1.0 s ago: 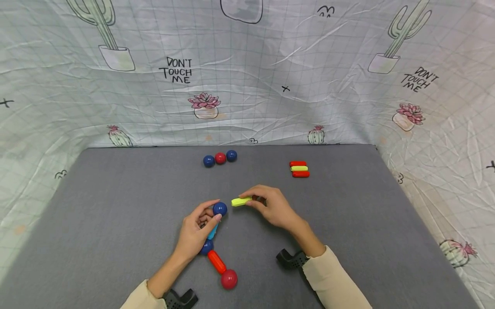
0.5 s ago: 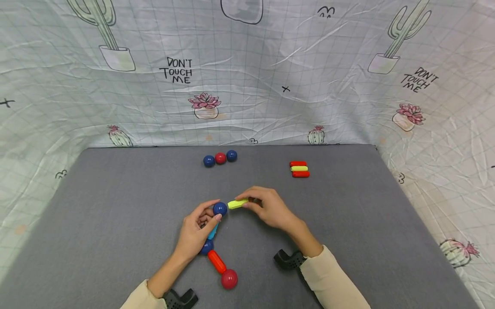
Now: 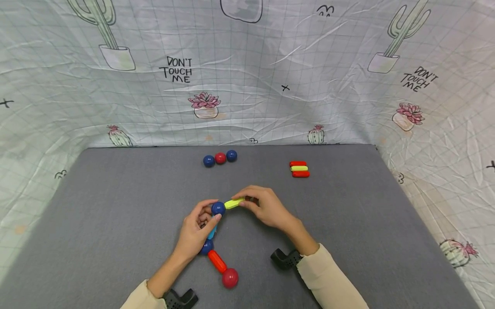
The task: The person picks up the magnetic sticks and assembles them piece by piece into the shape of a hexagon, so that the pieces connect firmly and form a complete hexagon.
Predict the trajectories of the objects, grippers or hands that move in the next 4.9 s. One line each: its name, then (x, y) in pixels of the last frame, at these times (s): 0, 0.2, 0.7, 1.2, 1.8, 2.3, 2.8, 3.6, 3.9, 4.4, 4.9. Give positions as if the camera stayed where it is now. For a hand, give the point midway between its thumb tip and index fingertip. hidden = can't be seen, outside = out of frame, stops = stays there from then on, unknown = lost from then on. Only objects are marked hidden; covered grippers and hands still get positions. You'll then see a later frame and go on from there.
chain of magnetic balls and sticks: (207, 247) (207, 247) (204, 254) stops
yellow magnetic stick: (234, 203) (230, 202) (215, 204) stops
blue magnetic ball: (231, 155) (231, 155) (231, 155) (231, 155) (231, 155) (231, 155) (234, 165) (239, 179) (238, 182) (234, 186) (230, 190)
right hand: (234, 202) (231, 200) (217, 199) (222, 186) (229, 163) (226, 158) (229, 163) (234, 179) (235, 182) (230, 186) (226, 190)

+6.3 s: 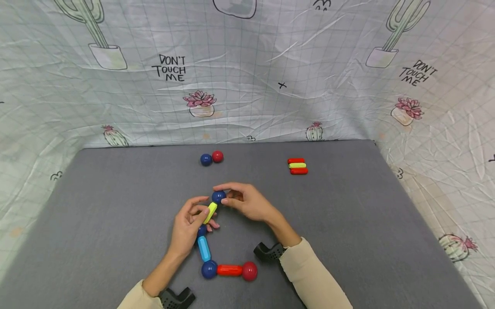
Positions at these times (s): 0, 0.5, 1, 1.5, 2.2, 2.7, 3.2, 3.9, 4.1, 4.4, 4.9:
blue magnetic ball: (219, 197) (212, 200) stops
right hand: (217, 196) (215, 199) (214, 198) (221, 176) (213, 159) (214, 160) (215, 161) (257, 162) (273, 165) (289, 170) (299, 172)

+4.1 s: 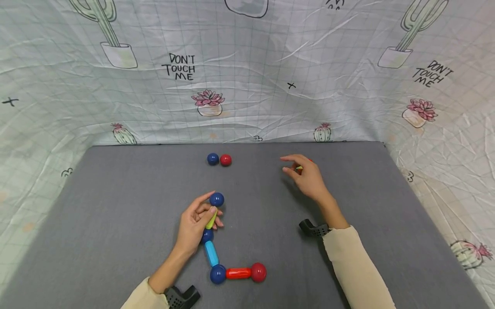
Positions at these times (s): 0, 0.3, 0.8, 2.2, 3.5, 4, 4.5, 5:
red magnetic stick: (306, 172) (306, 172) (307, 173) (308, 178) (255, 189) (242, 195) (236, 198) (233, 196)
right hand: (281, 165) (297, 171) (306, 173) (305, 179) (250, 191) (236, 196) (230, 198) (228, 196)

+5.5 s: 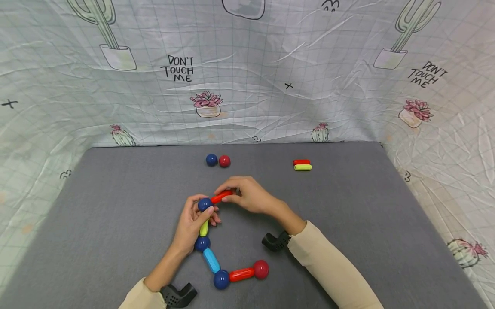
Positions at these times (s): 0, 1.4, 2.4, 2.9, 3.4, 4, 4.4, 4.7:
red magnetic ball: (224, 161) (224, 161) (226, 164) (234, 176) (239, 182) (242, 185) stops
red magnetic stick: (222, 197) (212, 199) stops
right hand: (217, 197) (218, 179) (222, 167) (227, 177) (235, 182) (235, 186) stops

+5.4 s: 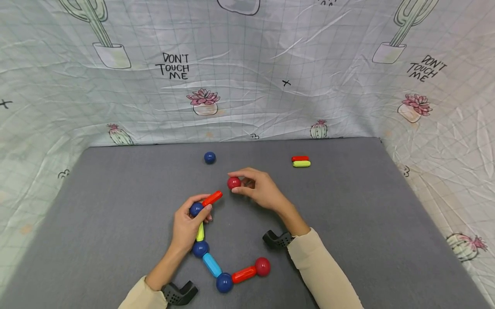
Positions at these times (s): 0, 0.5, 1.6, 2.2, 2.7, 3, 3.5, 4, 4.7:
chain of magnetic balls and sticks: (224, 282) (224, 283) (226, 285) (233, 293) stops
yellow magnetic stick: (200, 232) (200, 231) (200, 233) (201, 241) stops
blue magnetic ball: (196, 209) (196, 209) (196, 211) (196, 218) stops
red magnetic ball: (234, 183) (229, 186) (227, 190) (223, 196) stops
right hand: (229, 184) (225, 188) (222, 191) (219, 195) (220, 193) (227, 188) (233, 176) (258, 165) (295, 164)

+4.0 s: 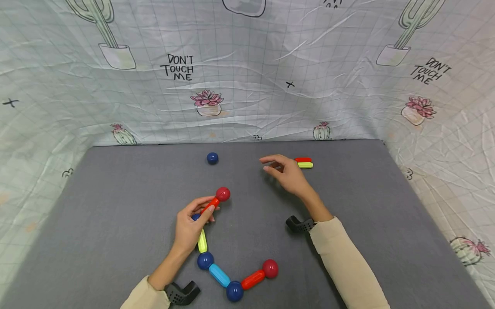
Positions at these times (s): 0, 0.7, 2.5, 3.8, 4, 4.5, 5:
yellow magnetic stick: (305, 165) (304, 164) (302, 168) (285, 165) (278, 167) (259, 178) (246, 189)
right hand: (261, 166) (298, 165) (304, 170) (288, 167) (280, 170) (261, 181) (248, 192)

